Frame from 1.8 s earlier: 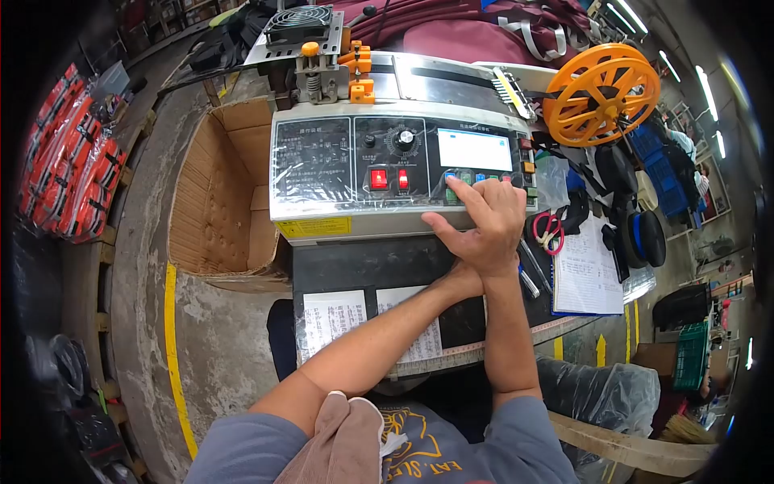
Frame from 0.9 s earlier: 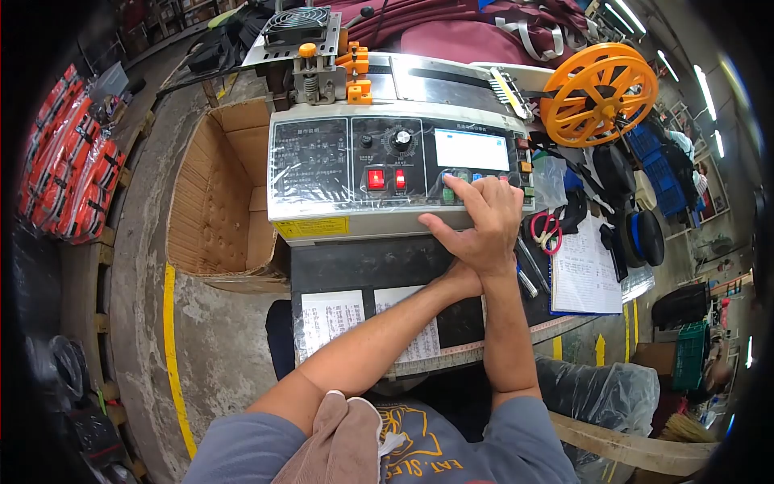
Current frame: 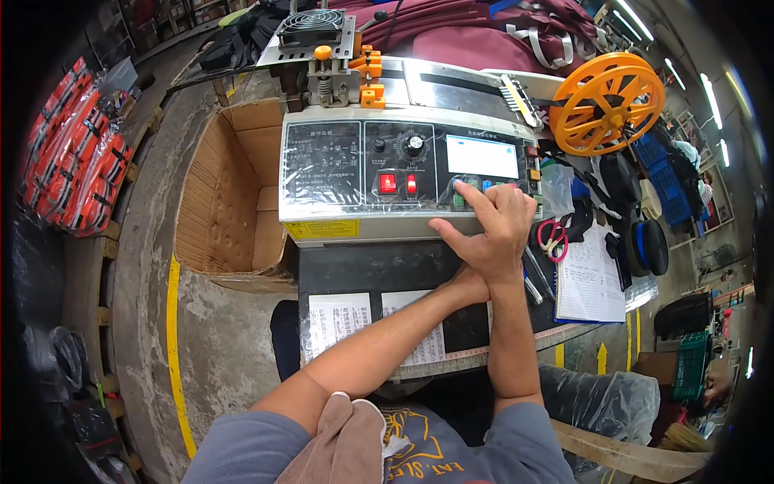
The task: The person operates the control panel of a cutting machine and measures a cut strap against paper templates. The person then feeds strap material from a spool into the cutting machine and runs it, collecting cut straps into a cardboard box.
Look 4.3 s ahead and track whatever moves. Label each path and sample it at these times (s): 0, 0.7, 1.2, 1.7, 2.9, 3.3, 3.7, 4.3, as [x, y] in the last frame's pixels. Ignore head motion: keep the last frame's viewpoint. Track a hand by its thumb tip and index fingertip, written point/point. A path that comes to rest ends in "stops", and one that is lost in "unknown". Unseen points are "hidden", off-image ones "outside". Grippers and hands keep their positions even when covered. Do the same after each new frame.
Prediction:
left hand: [518, 275]/[518, 264] [518, 283]/[521, 252] [519, 279]/[518, 264] [519, 276]/[518, 264] [517, 284]/[522, 249] [517, 283]/[521, 253] stops
right hand: [438, 224]/[463, 189] [438, 223]/[463, 189] [438, 223]/[461, 188] [440, 223]/[463, 195] [443, 223]/[474, 212] [452, 214]/[482, 210] [449, 211]/[481, 209] [448, 210]/[480, 195]

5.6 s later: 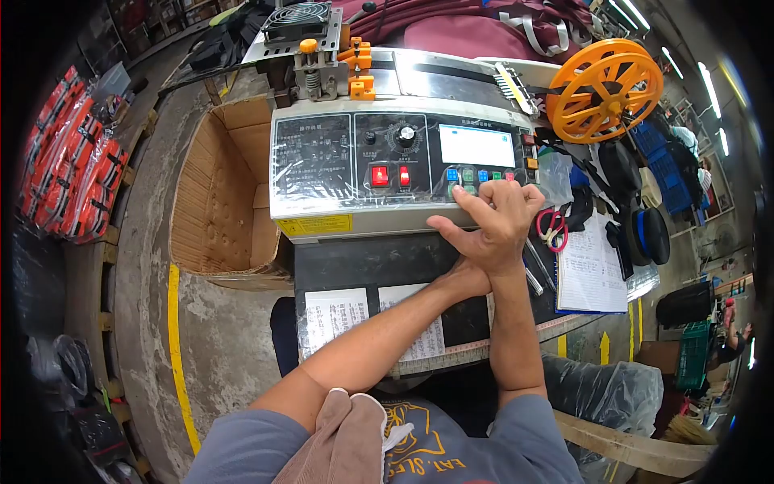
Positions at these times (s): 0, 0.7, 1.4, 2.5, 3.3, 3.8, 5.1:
short black cut strap piece: hidden hidden hidden hidden hidden [247, 70] [351, 362]
left hand: [518, 274]/[521, 243] [519, 267]/[517, 251] [512, 266]/[507, 262] [518, 269]/[526, 240] [230, 95]/[257, 95] [250, 81]/[255, 88] [320, 369]/[313, 370]
right hand: [432, 223]/[461, 195] [438, 209]/[471, 178] [486, 206]/[517, 198] [437, 225]/[460, 196] [439, 216]/[461, 200] [439, 220]/[464, 202] [412, 356]/[415, 346]

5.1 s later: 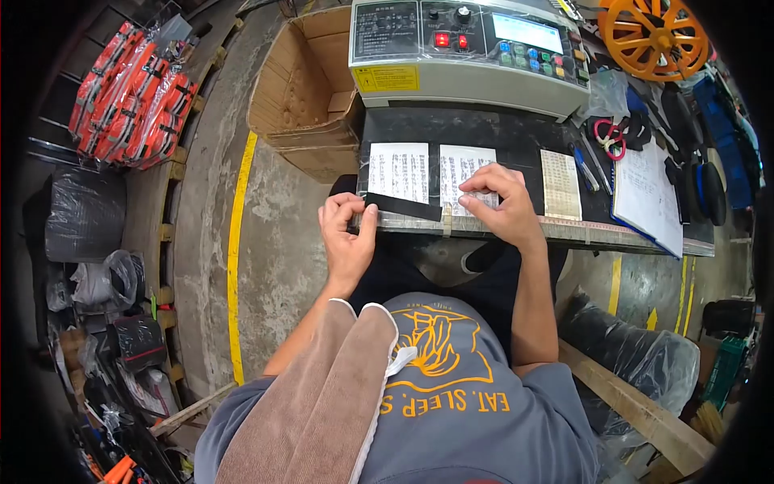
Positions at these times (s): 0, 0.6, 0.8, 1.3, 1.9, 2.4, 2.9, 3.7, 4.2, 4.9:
short black cut strap piece: [404, 207] [393, 215] stops
left hand: [373, 210]/[365, 211] [363, 213]/[348, 207] [355, 206]/[347, 197] [350, 201]/[351, 191] [358, 206]/[356, 193] [351, 203]/[354, 195] [351, 203]/[354, 195] [350, 204]/[353, 195] [350, 204]/[354, 195] [389, 241]/[386, 211]
right hand: [464, 201]/[469, 192] [436, 221]/[449, 196] [436, 220]/[451, 196] [436, 220]/[450, 195] [436, 217]/[450, 195] [439, 213]/[450, 193] [438, 211]/[450, 194] [438, 211]/[451, 195] [438, 213]/[450, 195] [445, 202]/[452, 194]

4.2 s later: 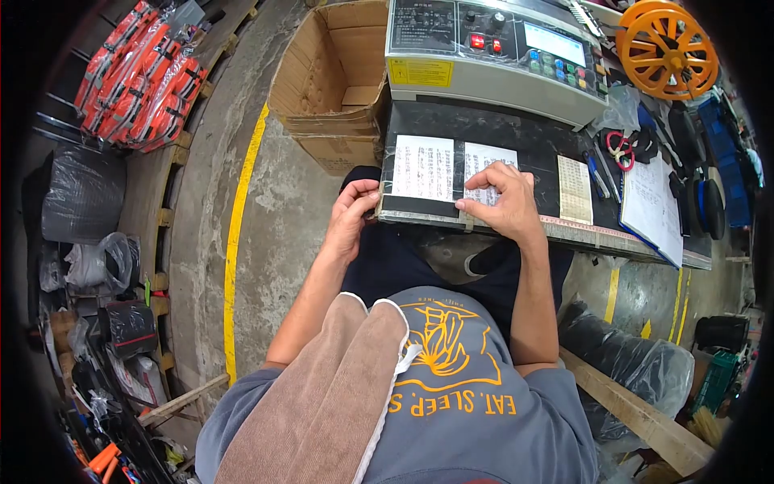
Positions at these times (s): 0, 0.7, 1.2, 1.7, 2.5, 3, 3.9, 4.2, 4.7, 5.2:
short black cut strap piece: [420, 207] [426, 208] [441, 169] [447, 150] [456, 123] stops
left hand: [374, 193]/[376, 184] [415, 231]/[417, 200] [465, 214]/[457, 173] [484, 167]/[471, 124] [361, 91]/[365, 84] [343, 46]/[344, 38] [451, 164]/[455, 149] [460, 171]/[463, 152] [506, 143]/[504, 105] [604, 132]/[594, 146]
right hand: [463, 207]/[475, 190] [470, 197]/[477, 190] [514, 170]/[509, 165] [576, 106]/[628, 99] [549, 120]/[554, 109] [509, 130]/[517, 137] [503, 135]/[511, 136] [503, 137]/[512, 136] [505, 131]/[514, 132] [521, 120]/[517, 125]

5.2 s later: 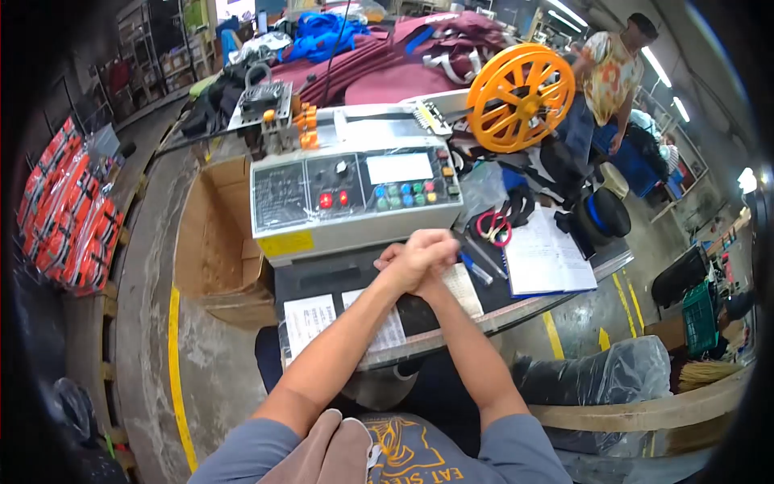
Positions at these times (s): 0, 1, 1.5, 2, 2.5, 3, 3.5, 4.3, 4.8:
left hand: [455, 243]/[451, 258] [458, 259]/[449, 270] [452, 252]/[452, 262] [449, 245]/[452, 257] [430, 229]/[438, 239] [431, 230]/[437, 239] [431, 230]/[438, 239] [427, 228]/[434, 241] [436, 233]/[443, 246]
right hand: [385, 254]/[384, 259] [372, 364]/[311, 339] [389, 348]/[345, 326] [411, 332]/[377, 311] [403, 314]/[376, 297] [414, 292]/[417, 302] [406, 290]/[401, 292] [376, 298]/[362, 284] [392, 308]/[385, 300]

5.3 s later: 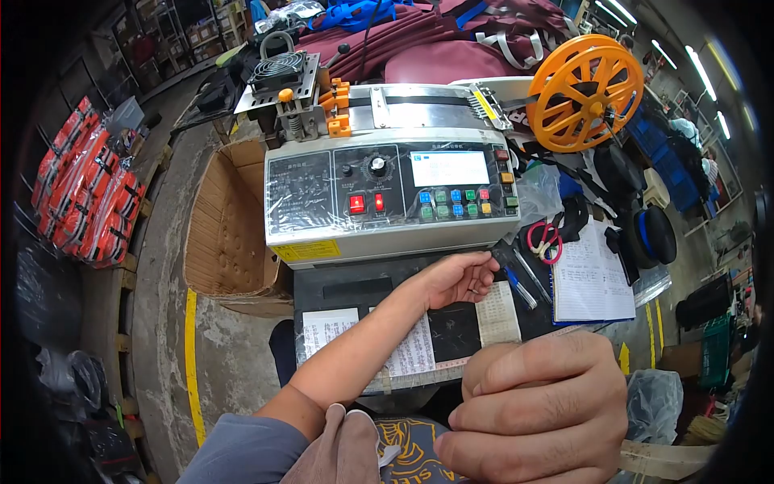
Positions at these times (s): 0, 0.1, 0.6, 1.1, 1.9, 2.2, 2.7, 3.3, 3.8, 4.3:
left hand: [487, 252]/[494, 269] [486, 253]/[494, 269] [486, 254]/[493, 269] [484, 253]/[491, 267] [485, 255]/[493, 268] [485, 255]/[492, 267] [485, 255]/[492, 268] [475, 242]/[486, 258] stops
right hand: [458, 455]/[462, 447] [461, 454]/[463, 445] [463, 460]/[472, 447] [434, 481]/outside [486, 468]/[500, 455] [476, 483]/[476, 477] outside outside [400, 482]/outside outside

